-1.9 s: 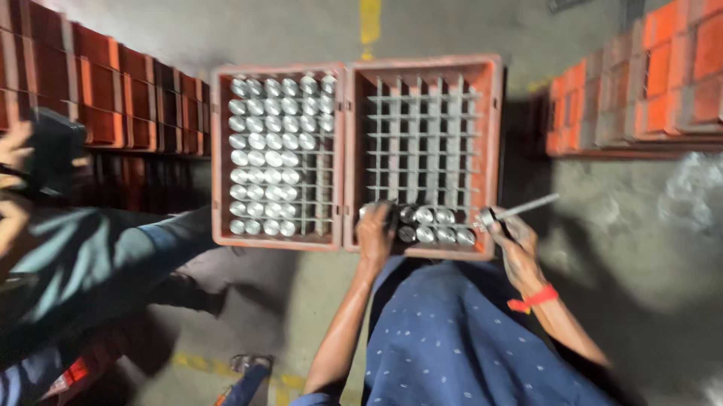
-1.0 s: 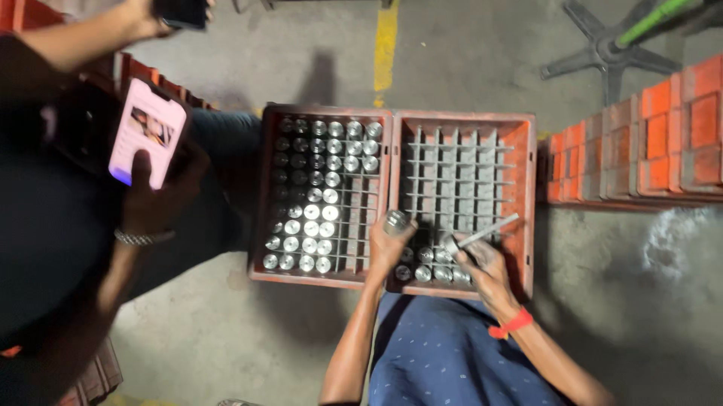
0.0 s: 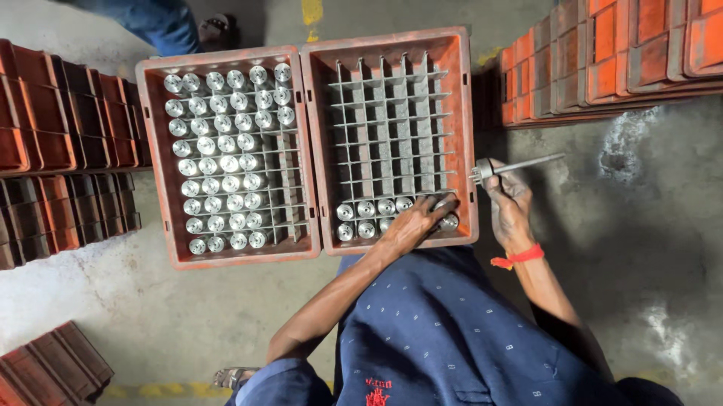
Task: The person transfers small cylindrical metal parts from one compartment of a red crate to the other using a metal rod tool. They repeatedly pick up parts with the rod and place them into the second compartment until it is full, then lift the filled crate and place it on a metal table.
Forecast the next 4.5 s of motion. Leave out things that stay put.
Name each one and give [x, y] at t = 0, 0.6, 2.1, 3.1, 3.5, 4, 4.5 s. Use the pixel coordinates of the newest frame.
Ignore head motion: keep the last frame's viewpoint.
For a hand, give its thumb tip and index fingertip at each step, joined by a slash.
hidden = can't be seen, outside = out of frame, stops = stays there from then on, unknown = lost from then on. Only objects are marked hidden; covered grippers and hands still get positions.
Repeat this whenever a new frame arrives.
metal rod tool with pronged head: [511, 167] [472, 166] [451, 160] [428, 173] [416, 186] [454, 148] [452, 165]
shiny metal cylinder: [286, 115] [291, 109] [339, 188] stops
shiny metal cylinder: [263, 118] [263, 118] [263, 118] [333, 165] [383, 209] [360, 185] [363, 184]
left hand: [433, 222]/[450, 200] [301, 116]/[274, 92] [335, 207]/[345, 179] [354, 167]/[345, 165] [396, 221]/[392, 197] [355, 203]/[363, 179] [284, 90]/[266, 59]
right hand: [487, 181]/[487, 163] [453, 181]/[451, 167] [430, 180]/[430, 163] [407, 197]/[408, 179] [399, 212]/[397, 185] [432, 167]/[433, 151] [432, 181]/[433, 167]

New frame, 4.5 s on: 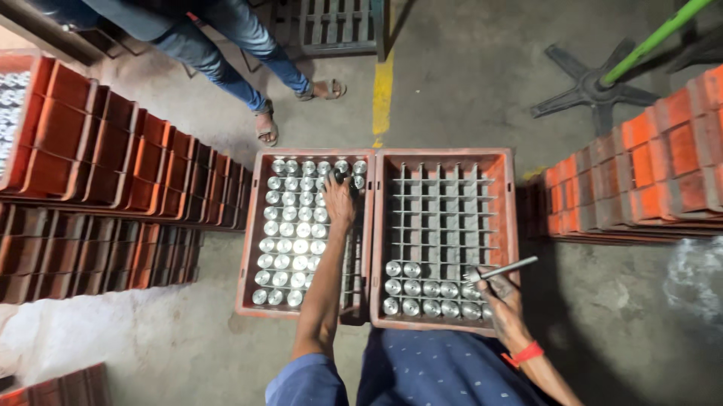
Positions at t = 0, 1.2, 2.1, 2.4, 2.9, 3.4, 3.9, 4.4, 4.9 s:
metal rod tool with pronged head: [497, 271] [477, 277] [501, 279] [498, 283] [479, 278] [467, 283] [515, 267] [506, 281] [501, 287]
shiny metal cylinder: [357, 183] [433, 299] [429, 275] stops
shiny metal cylinder: [342, 188] [342, 188] [342, 188] [341, 187] [366, 233] [434, 301] [446, 280] stops
shiny metal cylinder: [360, 168] [360, 168] [360, 168] [360, 168] [360, 168] [360, 168] [360, 168] [358, 170] [337, 191]
left hand: [355, 188]/[347, 164] [434, 310]/[432, 291] [366, 256]/[370, 237] [350, 187]/[332, 173] [383, 230]/[371, 229] [442, 315]/[441, 291] [431, 299]/[452, 279] [363, 178]/[340, 158] [326, 204]/[328, 195]
right hand: [476, 284]/[478, 270] [454, 298]/[455, 278] [480, 293]/[480, 277] [478, 296]/[479, 282] [457, 297]/[458, 282] [448, 305]/[446, 282] [491, 279]/[491, 267] [485, 296]/[487, 280] [478, 302]/[478, 287]

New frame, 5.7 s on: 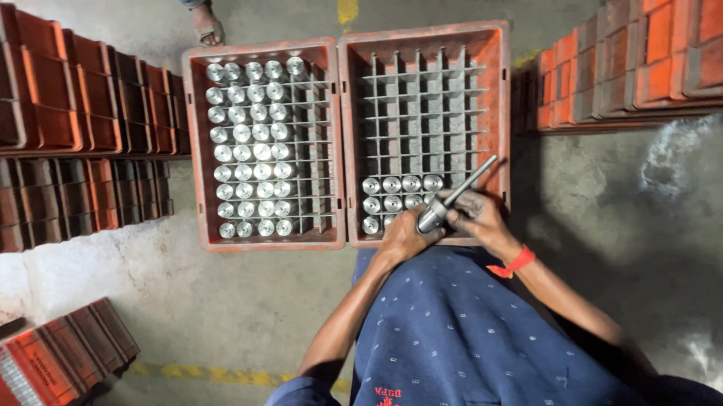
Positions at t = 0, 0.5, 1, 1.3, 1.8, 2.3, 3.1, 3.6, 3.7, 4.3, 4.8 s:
metal rod tool with pronged head: [462, 187] [523, 173] [507, 178] [503, 187] [458, 169] [467, 185] [530, 186] [475, 200] [471, 205] [476, 195] [549, 163]
shiny metal cylinder: [430, 218] [457, 181] stops
shiny metal cylinder: [295, 67] [295, 67] [298, 63] [287, 78] [415, 200] [434, 212] [476, 178] stops
shiny metal cylinder: [284, 227] [284, 227] [284, 227] [284, 227] [284, 227] [284, 227] [284, 227] [279, 222] [270, 218] [433, 224] [419, 199]
left hand: [441, 232]/[430, 204] [433, 206]/[453, 182] [308, 62]/[279, 45] [305, 86]/[279, 76] [421, 207]/[409, 187] [446, 229]/[438, 208] [362, 211]/[359, 194] [292, 214]/[272, 206] [280, 225]/[258, 216] [443, 242]/[439, 224] [425, 208]/[401, 182]
right hand: [446, 215]/[440, 195] [497, 190]/[498, 172] [484, 192]/[483, 177] [479, 204]/[479, 189] [434, 196]/[435, 174] [450, 214]/[445, 192] [503, 198]/[501, 182] [456, 220]/[456, 200] [452, 225]/[451, 206] [455, 227]/[451, 202] [522, 186]/[521, 165]

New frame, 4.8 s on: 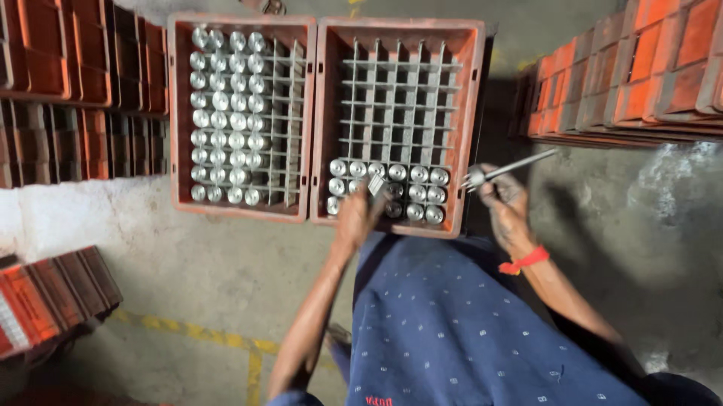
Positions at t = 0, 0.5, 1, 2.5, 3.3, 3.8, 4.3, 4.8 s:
metal rod tool with pronged head: [506, 169] [481, 187] [416, 181] [462, 159] [414, 176] [390, 170] [419, 184] [459, 177]
shiny metal cylinder: [378, 188] [339, 150] stops
shiny metal cylinder: [253, 196] [253, 196] [239, 192] [358, 163] [360, 151] stops
shiny metal cylinder: [255, 160] [255, 160] [255, 160] [255, 160] [258, 161] [328, 181] [382, 210] [378, 156]
left hand: [386, 197]/[368, 170] [314, 175]/[319, 156] [263, 192]/[252, 180] [363, 180]/[353, 152] [270, 171]/[250, 151] [348, 186]/[339, 170] [395, 226]/[390, 205] [358, 180]/[375, 153]
right hand: [479, 188]/[481, 168] [453, 202]/[456, 183] [393, 197]/[394, 180] [436, 176]/[438, 158] [392, 193]/[396, 175] [365, 190]/[371, 171] [401, 208]/[400, 190] [432, 193]/[437, 176]

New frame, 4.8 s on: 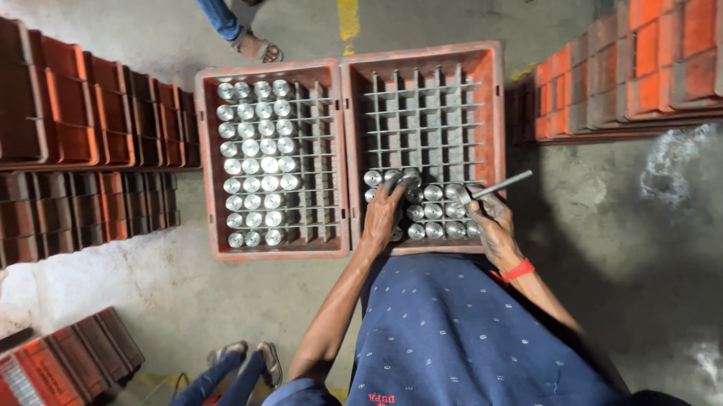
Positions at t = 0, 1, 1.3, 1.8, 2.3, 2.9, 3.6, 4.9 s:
metal rod tool with pronged head: [493, 188] [430, 193] [437, 200] [476, 189] [511, 186] [464, 200] [445, 200] [469, 194]
shiny metal cylinder: [289, 182] [352, 201] [407, 224] [437, 221] [433, 173] stops
shiny metal cylinder: [287, 164] [287, 164] [287, 164] [287, 164] [287, 164] [279, 174] [415, 223] [453, 172]
left hand: [391, 205]/[407, 176] [370, 204]/[358, 196] [416, 235]/[409, 216] [451, 234]/[439, 212] [394, 202]/[402, 175] [289, 179]/[270, 165] [429, 236]/[423, 219] [302, 142]/[279, 128]
right hand: [468, 207]/[469, 190] [410, 218]/[411, 198] [417, 227]/[417, 202] [460, 214]/[455, 197] [486, 200]/[485, 185] [441, 216]/[442, 199] [427, 227]/[424, 202] [448, 214]/[448, 194]

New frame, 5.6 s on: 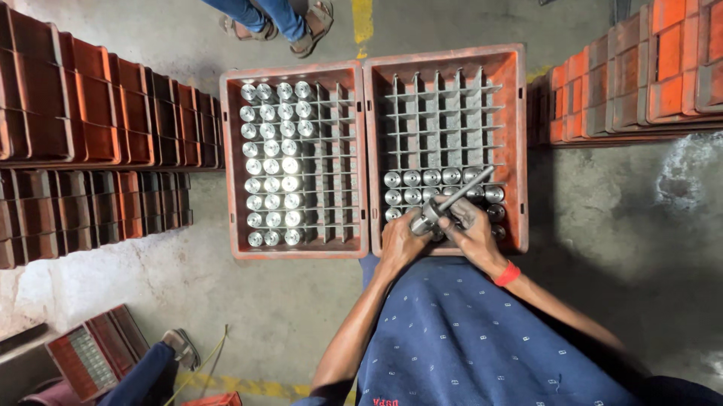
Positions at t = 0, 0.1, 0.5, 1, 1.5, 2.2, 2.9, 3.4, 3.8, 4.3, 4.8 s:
metal rod tool with pronged head: [458, 195] [462, 205] [537, 172] [549, 192] [502, 203] [456, 187] [506, 171] [497, 200] [505, 215] [491, 216] [457, 192]
shiny metal cylinder: [423, 222] [431, 230] [454, 201] [495, 173] [495, 173] [495, 173] [495, 173] [495, 173] hidden hidden hidden
shiny metal cylinder: [305, 127] [305, 127] [305, 127] [305, 127] [305, 124] [404, 218] [396, 187] [389, 162] stops
shiny metal cylinder: [304, 109] [304, 109] [304, 109] [304, 109] [304, 109] [304, 109] [304, 109] [304, 109] [304, 109] [304, 129] [419, 222]
left hand: [430, 235]/[422, 214] [442, 241]/[436, 218] [464, 213]/[450, 186] [431, 191]/[435, 175] [325, 123]/[299, 106] [414, 223]/[405, 208] [401, 201]/[385, 179] [374, 181]/[389, 158] [331, 128]/[317, 112] [314, 132]/[294, 123] [430, 231]/[419, 215]
right hand: [437, 221]/[436, 198] [446, 230]/[442, 208] [512, 189]/[512, 173] [524, 204]/[523, 189] [479, 218]/[482, 198] [433, 214]/[432, 194] [479, 189]/[478, 172] [473, 215]/[474, 199] [481, 227]/[482, 211] [466, 230]/[468, 213] [434, 220]/[433, 198]

